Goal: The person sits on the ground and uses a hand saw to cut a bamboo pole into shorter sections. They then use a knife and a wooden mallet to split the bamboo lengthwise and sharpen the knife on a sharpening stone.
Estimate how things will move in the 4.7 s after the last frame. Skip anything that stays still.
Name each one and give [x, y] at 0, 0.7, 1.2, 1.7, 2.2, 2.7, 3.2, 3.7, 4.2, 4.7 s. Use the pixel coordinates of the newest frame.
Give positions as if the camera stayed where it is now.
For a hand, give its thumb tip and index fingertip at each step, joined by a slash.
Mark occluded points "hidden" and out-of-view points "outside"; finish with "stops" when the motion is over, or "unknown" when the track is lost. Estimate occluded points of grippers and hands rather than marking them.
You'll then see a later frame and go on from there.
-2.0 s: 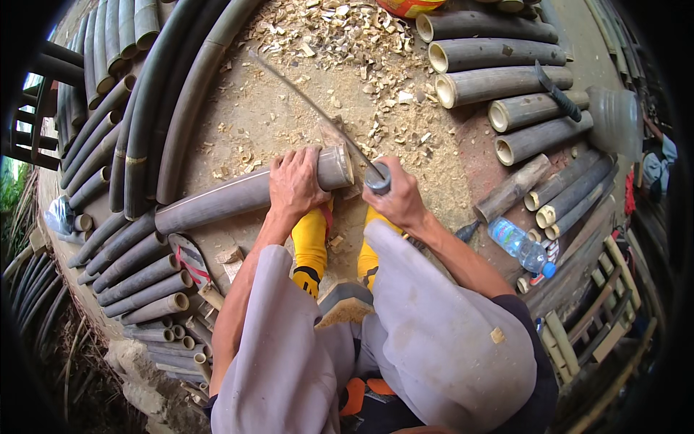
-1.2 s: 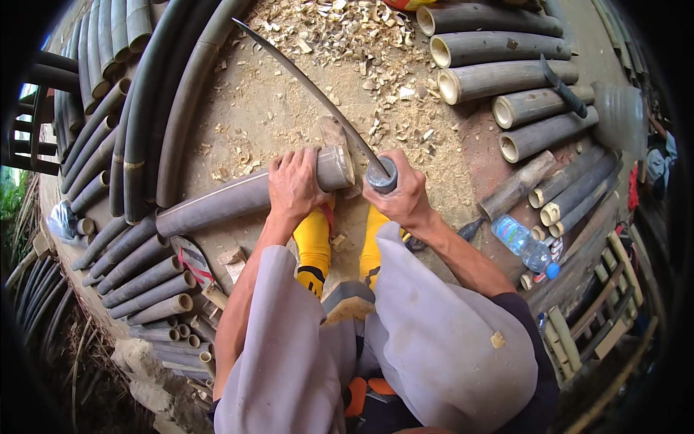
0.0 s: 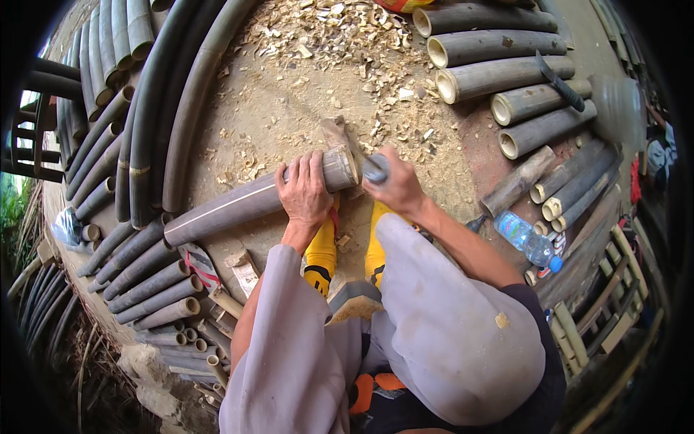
long machete with grey handle: [338, 135] [332, 102] [329, 129] [331, 122] [326, 121] [320, 108] [335, 136] [337, 130] [329, 113] [330, 99]
left hand: [318, 182]/[318, 152] [320, 178]/[316, 154] [318, 174]/[317, 152] [320, 179]/[314, 152] [322, 196]/[309, 157] [320, 190]/[308, 156] [319, 186]/[310, 154] [310, 181]/[307, 157] [312, 181]/[305, 159] [324, 201]/[310, 159]
right hand: [366, 178]/[377, 159] [365, 175]/[374, 155] [370, 175]/[376, 158] [372, 177]/[378, 158] [371, 176]/[379, 152] [365, 183]/[378, 159] [369, 175]/[379, 157] [380, 177]/[383, 161] [368, 175]/[375, 157] [369, 179]/[379, 161]

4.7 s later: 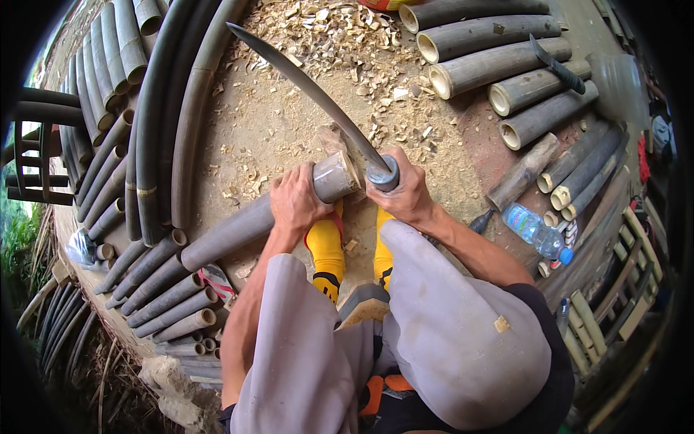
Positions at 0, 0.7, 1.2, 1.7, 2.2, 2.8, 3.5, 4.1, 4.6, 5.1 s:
long machete with grey handle: [327, 105] [333, 124] [327, 105] [324, 137] [324, 134] [335, 146] [325, 105] [339, 135] stops
left hand: [330, 206]/[313, 165] [318, 193]/[309, 167] [315, 191]/[310, 167] [319, 188]/[308, 165] [325, 206]/[312, 173] [334, 197]/[311, 166] [323, 196]/[309, 170] [332, 200]/[311, 164] [330, 200]/[313, 165] [317, 186]/[312, 163]
right hand: [372, 182]/[381, 164] [380, 183]/[383, 164] [371, 180]/[375, 161] [375, 177]/[374, 160] [373, 181]/[374, 160] [375, 181]/[379, 165] [374, 181]/[376, 163] [389, 178]/[391, 162] stops

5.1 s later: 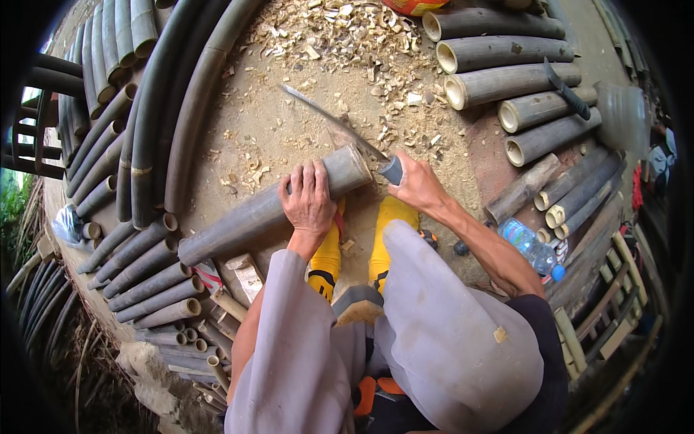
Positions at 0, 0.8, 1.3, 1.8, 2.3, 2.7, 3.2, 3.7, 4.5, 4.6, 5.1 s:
long machete with grey handle: [347, 131] [337, 128] [335, 116] [336, 106] [351, 130] [349, 126] [328, 127] [341, 107] [343, 132] [344, 131] [398, 119]
left hand: [321, 182]/[319, 158] [319, 184]/[318, 160] [332, 205]/[318, 164] [333, 195]/[319, 162] [328, 191]/[319, 160] [321, 186]/[318, 158] [318, 188]/[313, 160] [322, 188]/[314, 161] [320, 189]/[317, 162] [318, 189]/[314, 162] [349, 192]/[344, 140]
right hand: [392, 182]/[395, 164] [384, 178]/[387, 161] [388, 179]/[393, 161] [384, 182]/[391, 166] [395, 178]/[399, 161] [394, 177]/[396, 161] [384, 176]/[385, 157] [379, 175]/[383, 155] [387, 175]/[388, 162] [387, 171]/[390, 157] [396, 194]/[411, 177]

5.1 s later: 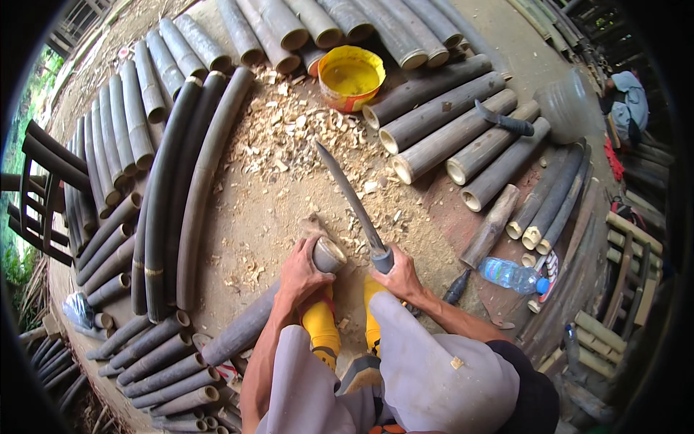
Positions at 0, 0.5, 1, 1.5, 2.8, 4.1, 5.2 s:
long machete with grey handle: [357, 206] [339, 227] [309, 232] [314, 222] [438, 240] [440, 234] [440, 234]
grey bamboo pole with pale stripe: [268, 308] [271, 301] [276, 304] [275, 302] [223, 164] stops
long notched wooden block: [258, 361] [258, 361] [258, 361] [258, 361] hidden [273, 225] [287, 213]
small notched wooden block: [314, 228] [314, 228] [314, 228] [314, 228] [314, 228] hidden [333, 237]
left hand: [331, 276]/[318, 234] [322, 280]/[300, 247] [325, 277]/[302, 249] [322, 277]/[297, 249] [262, 292]/[251, 281] [279, 245]/[262, 218] [298, 251]/[287, 232]
right hand: [370, 269]/[380, 252] [375, 275]/[381, 255] [359, 266]/[361, 247] [360, 266]/[366, 249] [420, 285]/[435, 273] [327, 291]/[325, 252] [342, 264]/[344, 235]

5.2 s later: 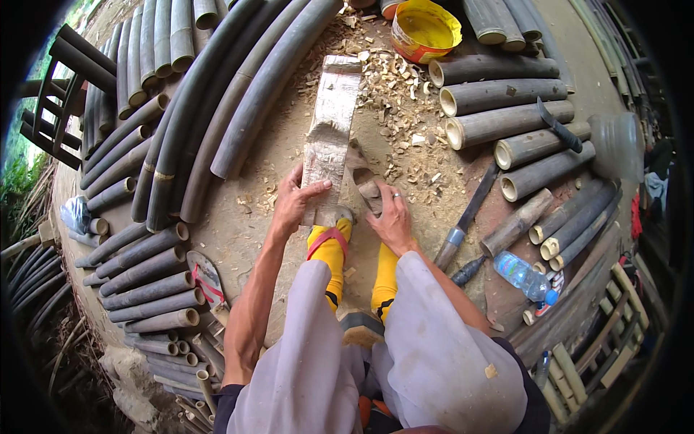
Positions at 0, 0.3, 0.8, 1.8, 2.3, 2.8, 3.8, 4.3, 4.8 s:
grey bamboo pole: [550, 170] [550, 170] [550, 170] [550, 170] [552, 172] [556, 178] [303, 160] [280, 219] [274, 225]
long notched wooden block: [330, 141] [352, 151] [351, 149] [365, 162] [365, 162] [365, 162] [362, 169] [343, 179] [346, 181]
small notched wooden block: [364, 181] [378, 218] [389, 229] [426, 249] stops
left hand: [329, 185]/[321, 163] [309, 172]/[316, 141] [315, 160]/[322, 121] [352, 207]/[336, 206] [336, 223]/[330, 218] [336, 225]/[331, 219] [260, 235]/[249, 191] [248, 246]/[252, 209] [308, 233]/[309, 190]
right hand: [366, 212]/[377, 182] [400, 246]/[401, 219] [409, 253]/[417, 232] [433, 297]/[446, 280] [520, 178]/[548, 179] [540, 184]/[543, 190] [351, 224]/[385, 182] [352, 250]/[376, 203] [398, 245]/[414, 214]

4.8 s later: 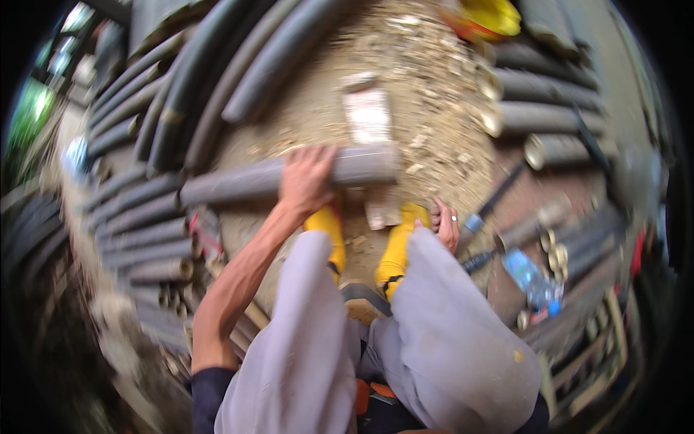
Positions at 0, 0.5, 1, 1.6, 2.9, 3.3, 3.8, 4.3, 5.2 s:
long machete with grey handle: [490, 203] [490, 203] [490, 203] [493, 199] [389, 140] [374, 136] [378, 130] [367, 116] [376, 130]
grey bamboo pole: [287, 178] [272, 176] [289, 168] [289, 170] [297, 171] stops
long notched wooden block: [372, 143] [388, 131] [387, 136] [392, 147] stops
left hand: [322, 192]/[331, 145] [326, 189]/[339, 148] [332, 186]/[340, 141] [350, 189]/[358, 145] [359, 193]/[361, 151] stops
right hand: [414, 221]/[436, 193] [379, 200]/[417, 160] [371, 208]/[410, 168] [460, 223]/[492, 207] [408, 193]/[420, 177] [405, 196]/[418, 180] [404, 201]/[419, 183] [402, 197]/[423, 184] [409, 190]/[421, 173]

